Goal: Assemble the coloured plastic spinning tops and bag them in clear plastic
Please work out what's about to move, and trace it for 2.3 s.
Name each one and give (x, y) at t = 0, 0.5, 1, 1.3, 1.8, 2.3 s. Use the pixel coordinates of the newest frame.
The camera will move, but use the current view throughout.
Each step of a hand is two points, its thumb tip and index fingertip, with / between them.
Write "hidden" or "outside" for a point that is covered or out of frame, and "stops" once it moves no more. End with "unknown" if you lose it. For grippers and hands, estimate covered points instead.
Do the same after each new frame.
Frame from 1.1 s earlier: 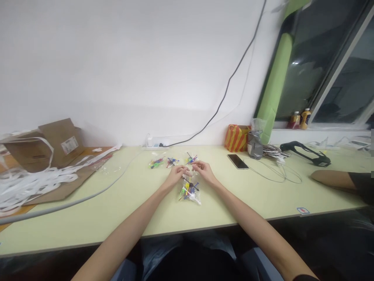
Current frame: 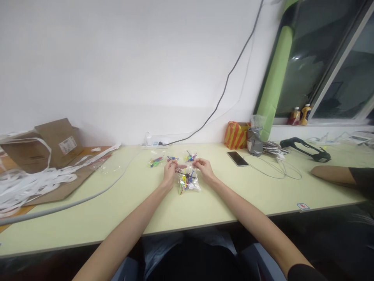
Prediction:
clear plastic bag of coloured spinning tops: (188, 180) (191, 182) (190, 185) (192, 182) (207, 160) (203, 156)
left hand: (178, 164)/(177, 164) (189, 166)/(182, 158) (190, 169)/(189, 171) (190, 166)/(187, 171) (187, 164)/(186, 169) (189, 167)/(189, 173)
right hand: (194, 164)/(194, 165) (192, 165)/(192, 163) (188, 169)/(190, 170) (190, 167)/(192, 169) (207, 146)/(209, 150) (207, 141)/(212, 135)

